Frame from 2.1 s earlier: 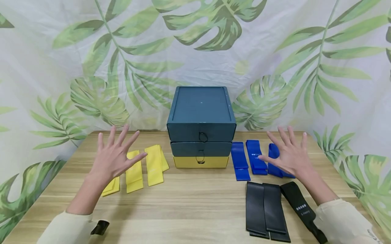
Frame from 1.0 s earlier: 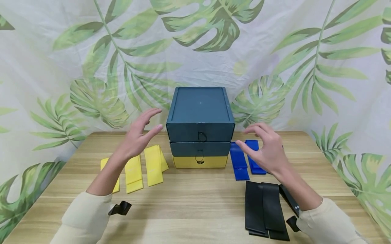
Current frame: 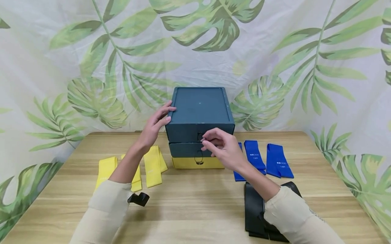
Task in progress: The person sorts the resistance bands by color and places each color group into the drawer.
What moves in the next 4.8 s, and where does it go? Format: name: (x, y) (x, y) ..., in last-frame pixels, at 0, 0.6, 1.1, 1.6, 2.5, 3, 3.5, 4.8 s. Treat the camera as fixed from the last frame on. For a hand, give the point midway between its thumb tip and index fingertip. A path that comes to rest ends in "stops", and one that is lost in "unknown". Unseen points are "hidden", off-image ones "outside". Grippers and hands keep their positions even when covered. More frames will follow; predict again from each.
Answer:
teal drawer with loop handle: (199, 133) (200, 136) (200, 140) (199, 140) (200, 145) (201, 148) stops
right hand: (196, 141) (195, 147) (195, 154) (194, 154) (196, 163) (197, 168) (199, 173) (243, 132)

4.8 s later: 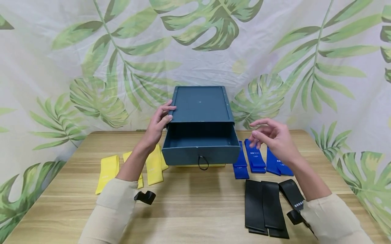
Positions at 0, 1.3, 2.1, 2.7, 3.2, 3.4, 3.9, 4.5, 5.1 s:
blue resistance band: (240, 163) (240, 162) (241, 158) (242, 144) (246, 137) (245, 130) (243, 123) (243, 107) (238, 96)
right hand: (243, 130) (231, 142) (233, 137) (238, 127) (244, 116) (245, 114) (244, 112) (243, 94) (238, 76)

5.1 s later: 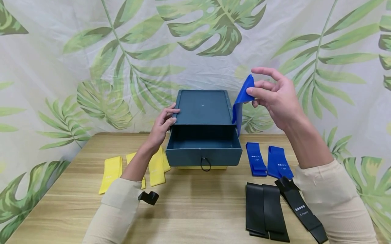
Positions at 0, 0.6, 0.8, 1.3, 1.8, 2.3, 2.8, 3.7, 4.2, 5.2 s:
blue resistance band: (240, 100) (214, 102) (204, 107) (180, 122) (206, 141) (207, 145) stops
right hand: (241, 81) (220, 82) (206, 89) (185, 106) (206, 127) (213, 132) (232, 119) (240, 134) (242, 138) (245, 145)

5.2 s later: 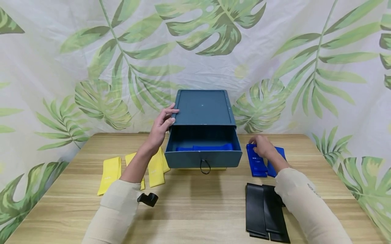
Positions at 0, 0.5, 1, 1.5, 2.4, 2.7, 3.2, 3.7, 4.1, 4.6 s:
blue resistance band: (256, 161) (253, 158) (251, 155) (251, 152) (250, 139) (248, 134) (248, 120) (243, 104) (224, 105) (208, 109)
right hand: (244, 145) (245, 142) (244, 140) (245, 137) (246, 126) (246, 118) (248, 102) (247, 84) (228, 82) (211, 87)

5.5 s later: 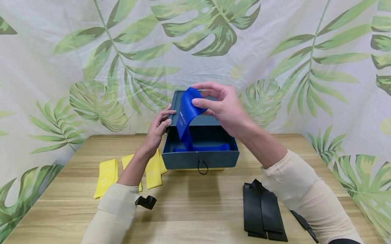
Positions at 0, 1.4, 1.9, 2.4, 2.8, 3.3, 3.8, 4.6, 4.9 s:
blue resistance band: (186, 115) (204, 140) (206, 146) stops
blue resistance band: (275, 165) (275, 165) (275, 165) (275, 165) (275, 165) (275, 165) (277, 163) (272, 158) (268, 149)
right hand: (186, 94) (202, 127) (212, 135) (227, 125) (245, 129) (258, 139) (263, 144) (263, 141) (260, 132)

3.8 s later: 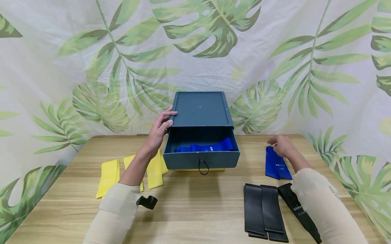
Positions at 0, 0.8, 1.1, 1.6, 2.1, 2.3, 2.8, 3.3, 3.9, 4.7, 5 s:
blue resistance band: (277, 163) (272, 159) (268, 149) (259, 139) (256, 135) (256, 134) hidden (250, 120) (252, 118) (252, 112) (247, 113)
right hand: (264, 144) (264, 142) (261, 133) (256, 124) (254, 119) (253, 117) (251, 109) (249, 101) (250, 100) (251, 90) (245, 89)

